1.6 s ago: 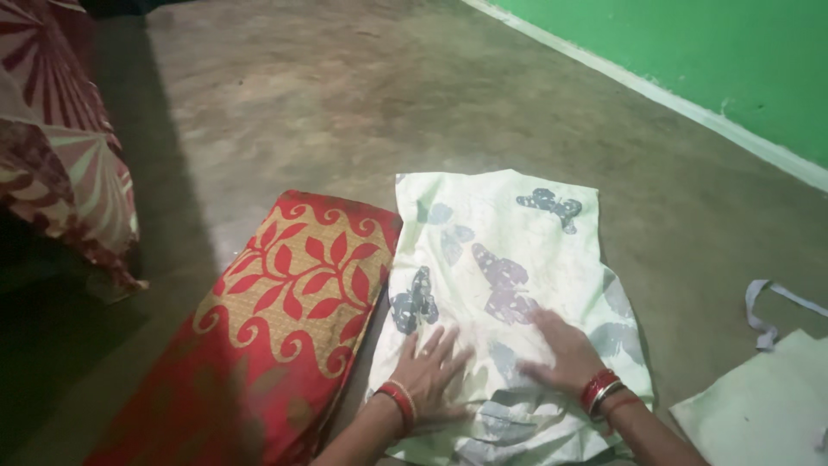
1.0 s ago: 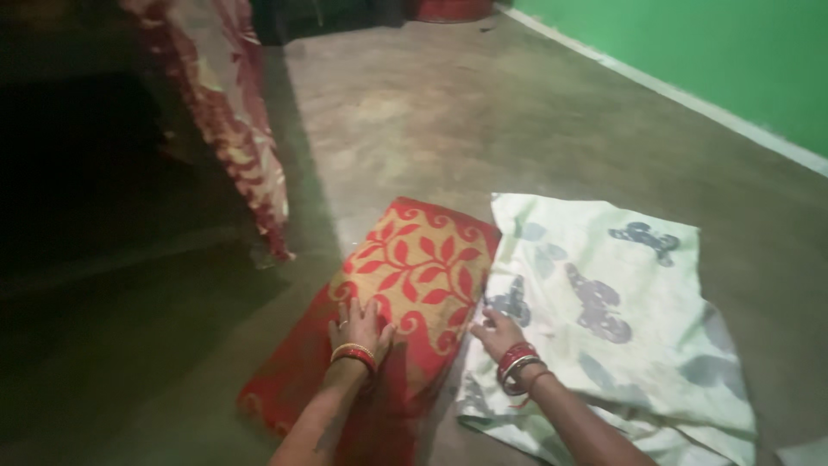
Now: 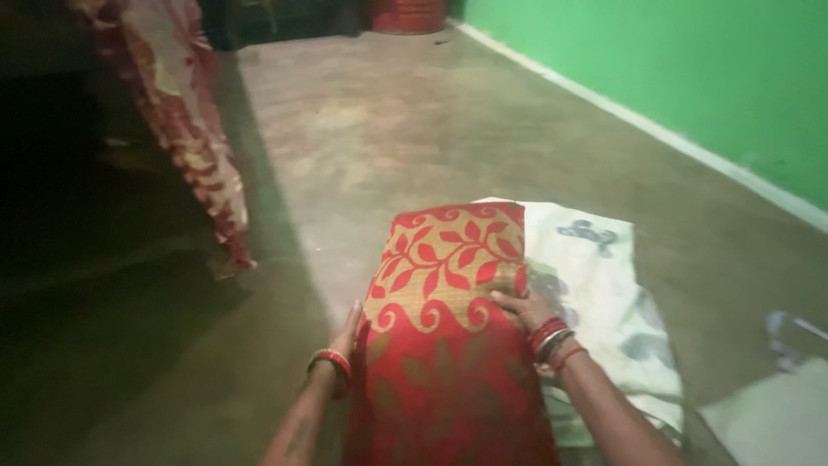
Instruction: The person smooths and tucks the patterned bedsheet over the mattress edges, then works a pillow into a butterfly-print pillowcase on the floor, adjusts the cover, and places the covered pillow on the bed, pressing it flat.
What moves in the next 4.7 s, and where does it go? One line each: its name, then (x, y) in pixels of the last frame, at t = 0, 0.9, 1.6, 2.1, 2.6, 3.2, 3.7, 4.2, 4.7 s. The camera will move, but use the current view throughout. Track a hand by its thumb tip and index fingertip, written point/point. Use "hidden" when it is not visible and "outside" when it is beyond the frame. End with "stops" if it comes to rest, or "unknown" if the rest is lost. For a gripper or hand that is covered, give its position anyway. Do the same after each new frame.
red and gold leaf-patterned pillow: (450, 343) (624, 422) (671, 436) (693, 465) (690, 446) (690, 435) (663, 426) (580, 429) (660, 422)
white butterfly-print pillowcase: (595, 317) (595, 317) (595, 317) (595, 317) (556, 299) (555, 299) (556, 282) (552, 282) (577, 266)
left hand: (358, 300)/(374, 329) (550, 354)/(527, 355) (561, 377)/(562, 363) (560, 374)/(554, 359) (541, 370)/(537, 366) (541, 382)/(553, 367) (533, 289)/(530, 285) (549, 276)/(544, 275) (521, 299)/(516, 294)
right hand: (495, 295)/(491, 285) (666, 392)/(698, 383) (748, 398)/(745, 389) outside/(787, 446) (611, 386)/(637, 342) (600, 382)/(611, 349) (600, 427)/(588, 384) (563, 429)/(553, 397) (559, 394)/(549, 349)

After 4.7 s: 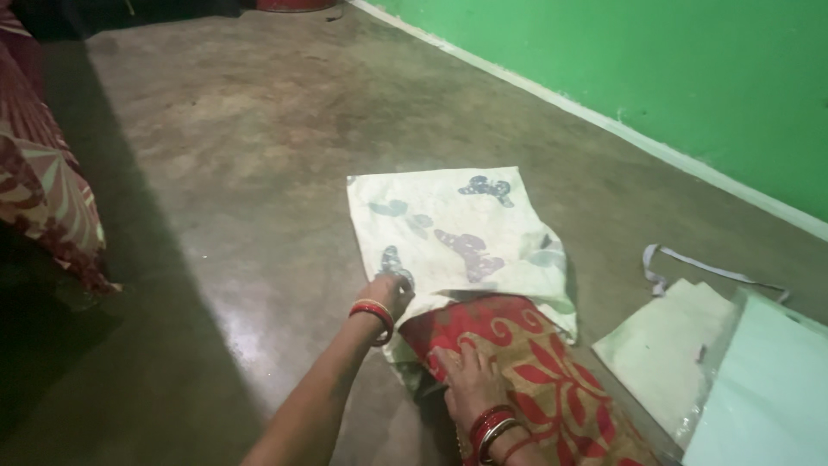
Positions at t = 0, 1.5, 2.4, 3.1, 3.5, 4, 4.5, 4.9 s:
red and gold leaf-patterned pillow: (543, 401) (505, 417) (504, 407) (496, 424) (480, 433) (433, 423) (455, 418) (412, 416)
white butterfly-print pillowcase: (463, 252) (415, 257) (457, 258) (429, 327) (414, 315) (437, 281) (417, 302) (330, 306)
left hand: (411, 295)/(406, 290) (367, 350)/(369, 337) (391, 339)/(384, 336) (407, 393)/(379, 348) (506, 365)/(519, 331) (552, 380)/(556, 359) (454, 352)/(437, 316) (356, 347)/(348, 341)
right hand: (451, 391)/(437, 346) (528, 352)/(533, 333) (578, 319)/(581, 317) (532, 355)/(522, 349) (529, 405)/(513, 392) (526, 410)/(516, 388) (502, 375)/(512, 358) (392, 369)/(387, 356)

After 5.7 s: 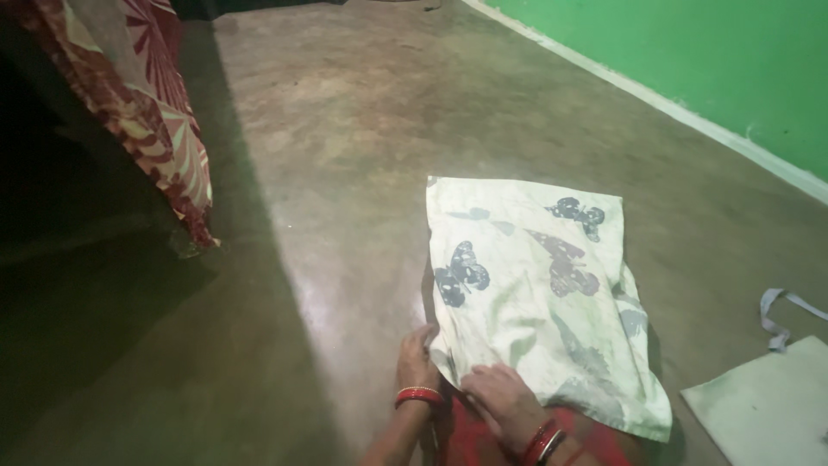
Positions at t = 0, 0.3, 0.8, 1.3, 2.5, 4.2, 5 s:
red and gold leaf-patterned pillow: (485, 434) (502, 433) (541, 437) (522, 433) (540, 417) (489, 266) (486, 388)
white butterfly-print pillowcase: (537, 298) (537, 291) (532, 285) (519, 279) (507, 270) (601, 164) (464, 241)
left hand: (430, 352)/(432, 327) (418, 361)/(422, 345) (486, 406)/(451, 393) (455, 354)/(441, 353) (452, 427)/(447, 375) (470, 283)/(480, 274) (448, 302)/(454, 286)
right hand: (474, 401)/(465, 381) (534, 396)/(534, 355) (602, 382)/(604, 373) (569, 419)/(569, 405) (592, 342)/(589, 333) (468, 123)/(454, 111) (527, 321)/(529, 321)

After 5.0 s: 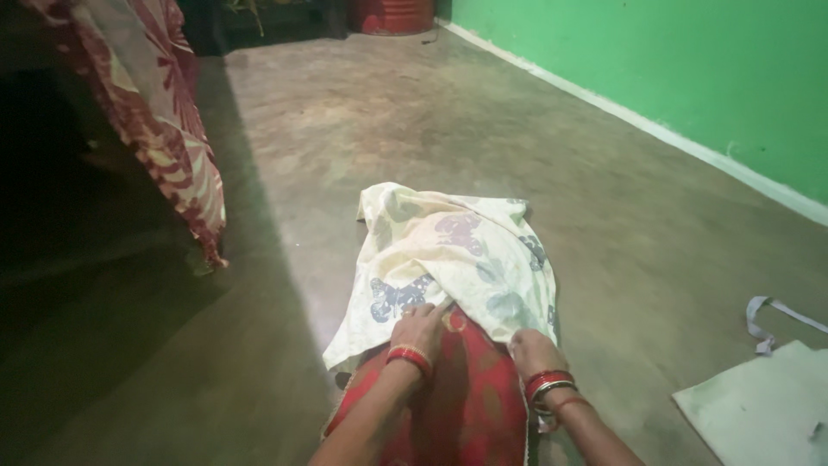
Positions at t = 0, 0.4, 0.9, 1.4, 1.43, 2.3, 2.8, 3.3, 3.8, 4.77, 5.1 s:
red and gold leaf-patterned pillow: (446, 382) (446, 382) (446, 382) (462, 439) (466, 438) (465, 464) (495, 428) (534, 398) (501, 425) hidden hidden
white butterfly-print pillowcase: (450, 265) (451, 269) (427, 291) (437, 282) (437, 284) (454, 310) (459, 299) (478, 288) (486, 296) (458, 336) (428, 331)
left hand: (435, 324)/(441, 309) (395, 310)/(394, 307) (408, 387)/(412, 363) (478, 346)/(493, 332) (487, 349)/(501, 333) (411, 444)/(429, 396) (443, 388)/(447, 379) (498, 375)/(499, 356) (406, 359)/(408, 348) outside/(474, 393) (499, 398)/(499, 358)
right hand: (513, 343)/(516, 343) (562, 328)/(558, 325) (512, 400)/(517, 367) (525, 386)/(555, 342) (524, 383)/(555, 338) (534, 443)/(535, 402) (546, 426)/(538, 389) (578, 423)/(573, 395) (573, 404)/(566, 379) (548, 383)/(553, 400) (500, 389)/(489, 398)

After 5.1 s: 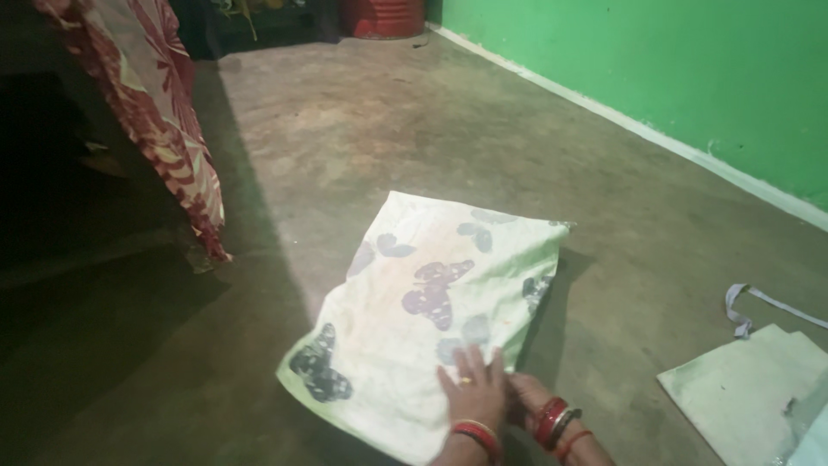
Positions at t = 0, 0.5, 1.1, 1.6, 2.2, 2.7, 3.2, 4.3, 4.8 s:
white butterfly-print pillowcase: (427, 317) (389, 321) (399, 323) (394, 324) (396, 334) (407, 328) (400, 326) (401, 319) (387, 310)
left hand: (496, 378)/(495, 340) (322, 412)/(336, 358) (425, 295)/(411, 278) (476, 288)/(451, 284) (480, 284)/(474, 286) (476, 251)/(477, 245) (509, 262)/(502, 245) (530, 283)/(530, 279) (522, 259)/(511, 252)
right hand: (497, 370)/(486, 379) (548, 324)/(559, 320) (531, 295)/(536, 297) (541, 310)/(542, 317) (541, 294)/(546, 295) (549, 249)/(553, 249) (550, 306)/(558, 317) (561, 296)/(561, 300) (529, 282)/(530, 274)

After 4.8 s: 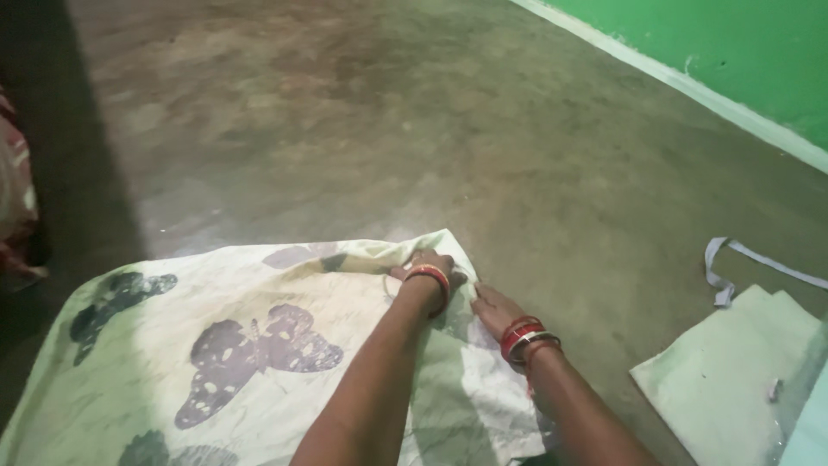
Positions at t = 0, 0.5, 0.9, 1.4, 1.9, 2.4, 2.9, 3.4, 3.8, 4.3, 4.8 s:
white butterfly-print pillowcase: (272, 362) (286, 343) (283, 341) (281, 338) (286, 348) (296, 388) (281, 446) (297, 461) (322, 413) (325, 398) (327, 402)
left hand: (462, 275)/(450, 260) (448, 271)/(450, 258) (473, 236)/(474, 222) (471, 239)/(473, 230) (461, 259)/(457, 230) (364, 379)/(364, 335) outside outside/(279, 420) (263, 357)/(273, 348) (267, 306)/(275, 292) (380, 278)/(377, 250)
right hand: (474, 299)/(478, 282) (467, 312)/(478, 288) (468, 324)/(480, 300) (497, 349)/(498, 351) (531, 330)/(536, 320) (416, 452)/(412, 376) outside (367, 452)/(363, 403) (443, 318)/(445, 304) (456, 260)/(460, 257) (482, 285)/(488, 276)

